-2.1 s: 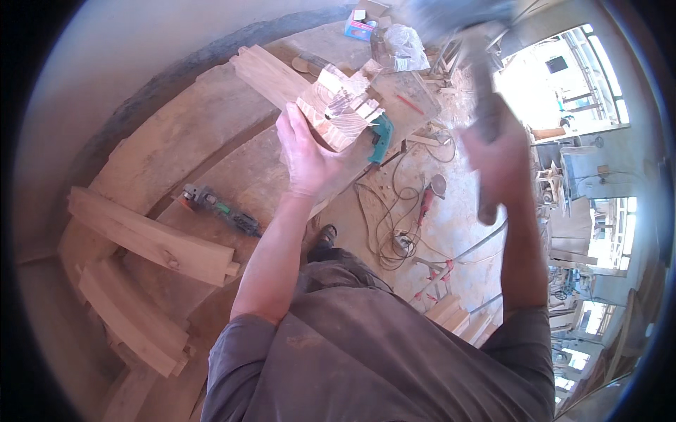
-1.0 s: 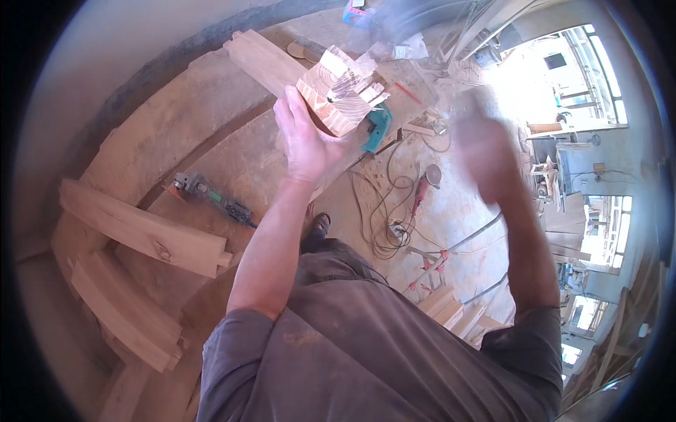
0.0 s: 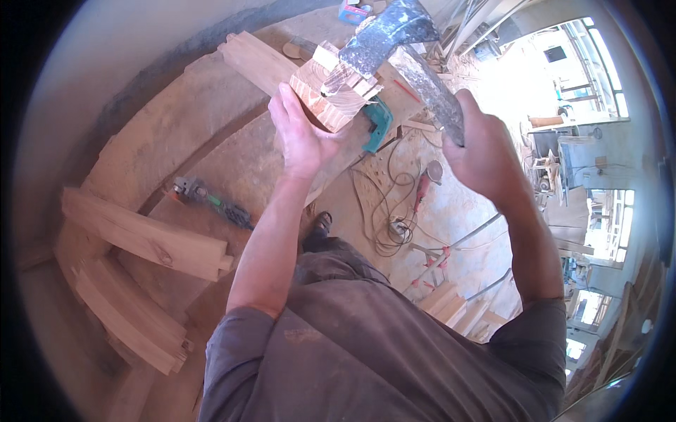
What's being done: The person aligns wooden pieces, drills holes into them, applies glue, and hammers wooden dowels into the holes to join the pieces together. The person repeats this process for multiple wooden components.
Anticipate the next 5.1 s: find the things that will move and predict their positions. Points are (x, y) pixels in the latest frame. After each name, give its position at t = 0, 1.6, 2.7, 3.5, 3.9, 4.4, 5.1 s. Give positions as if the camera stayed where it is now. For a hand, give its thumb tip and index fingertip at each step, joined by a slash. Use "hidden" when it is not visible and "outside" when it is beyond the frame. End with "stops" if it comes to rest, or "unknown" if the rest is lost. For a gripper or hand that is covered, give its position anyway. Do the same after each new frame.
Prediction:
hatchet with wooden handle: (417, 74) hidden (454, 64) (420, 73) (496, 61) (412, 76) (606, 134)

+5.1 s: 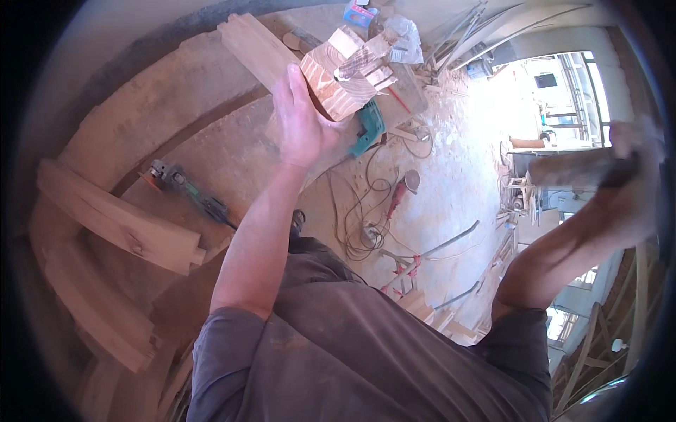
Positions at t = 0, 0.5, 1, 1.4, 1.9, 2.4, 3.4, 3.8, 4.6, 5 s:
hatchet with wooden handle: (602, 167) (433, 82) (467, 77) (436, 72) (461, 112) (412, 132) (388, 121) (465, 77) (454, 21) (443, 21)
curved wooden workpiece with tenons: (344, 77) (343, 76) (343, 73) (339, 74) (335, 76) (304, 80) (334, 62) (327, 66) (341, 64) (342, 65)
left hand: (343, 110)/(293, 65) (348, 109)/(298, 61) (347, 108)/(295, 60) (346, 109)/(292, 62) (344, 110)/(293, 61) (331, 115)/(297, 70) (355, 90)/(283, 27) (352, 93)/(274, 37) (350, 89)/(291, 28) (352, 86)/(292, 28)
right hand: (601, 121)/(599, 112) (447, 148)/(454, 128) (464, 132)/(468, 107) (448, 138)/(454, 112) (435, 154)/(441, 135) (390, 131)/(390, 136) (373, 112)/(369, 116) (419, 86)/(420, 83) (457, 55)/(453, 34) (450, 56)/(447, 39)

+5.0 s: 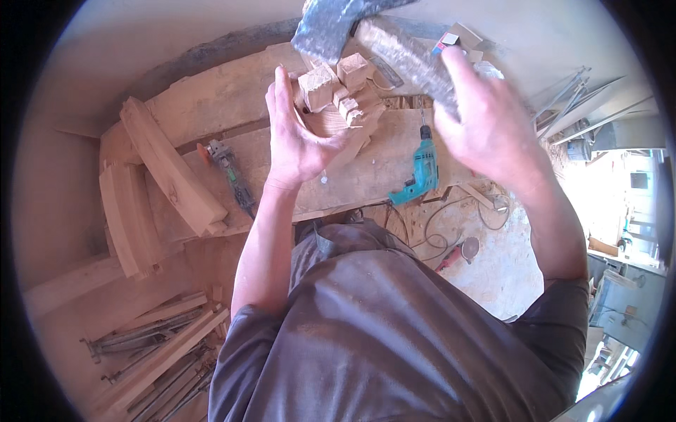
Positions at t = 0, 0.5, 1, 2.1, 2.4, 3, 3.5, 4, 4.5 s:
hatchet with wooden handle: (391, 47) (460, 164) (452, 171) (430, 181) stops
curved wooden workpiece with tenons: (335, 103) (329, 109) (372, 110) (299, 163) stops
left hand: (350, 127)/(279, 66) (349, 140)/(276, 91) (357, 154)/(337, 93) (311, 184)/(324, 150) (327, 183)/(327, 145) (324, 182)/(327, 148) (323, 181)/(325, 148) (327, 183)/(328, 151) (329, 196)/(331, 153)
right hand: (452, 102)/(444, 76) (447, 179)/(450, 172) (451, 161)/(450, 166) (365, 209)/(362, 213) (364, 203)/(359, 210) stops

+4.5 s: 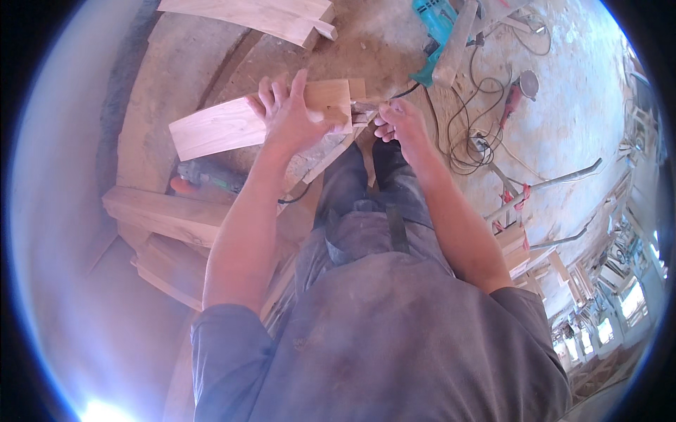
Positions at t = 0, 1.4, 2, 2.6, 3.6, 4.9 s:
hatchet with wooden handle: (459, 37) (459, 37) (459, 37) (459, 37) outside outside
left hand: (336, 124)/(301, 72) (335, 130)/(304, 76) (278, 132)/(287, 92) (282, 132)/(292, 93) (277, 140)/(288, 98) (275, 126)/(288, 91)
right hand: (381, 105)/(383, 115) (343, 116)/(351, 117) (350, 122)/(354, 119) (455, 67)/(452, 68) outside (362, 120)/(366, 96)

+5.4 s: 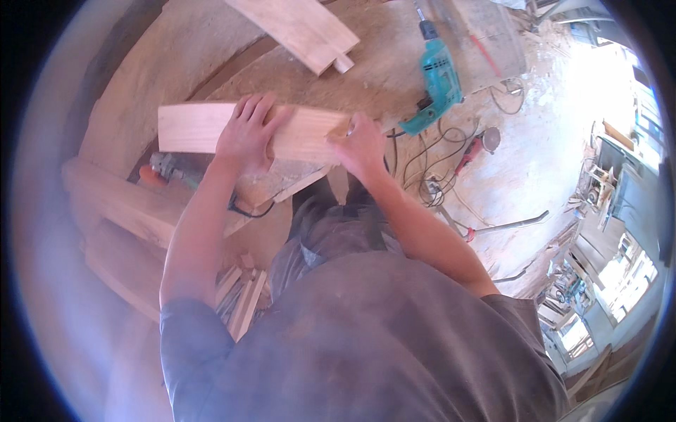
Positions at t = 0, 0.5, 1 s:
left hand: (264, 144)/(287, 108) (265, 151)/(286, 114) (261, 159)/(276, 118)
right hand: (335, 139)/(350, 128) (335, 140)/(348, 128) (411, 119)/(435, 121)

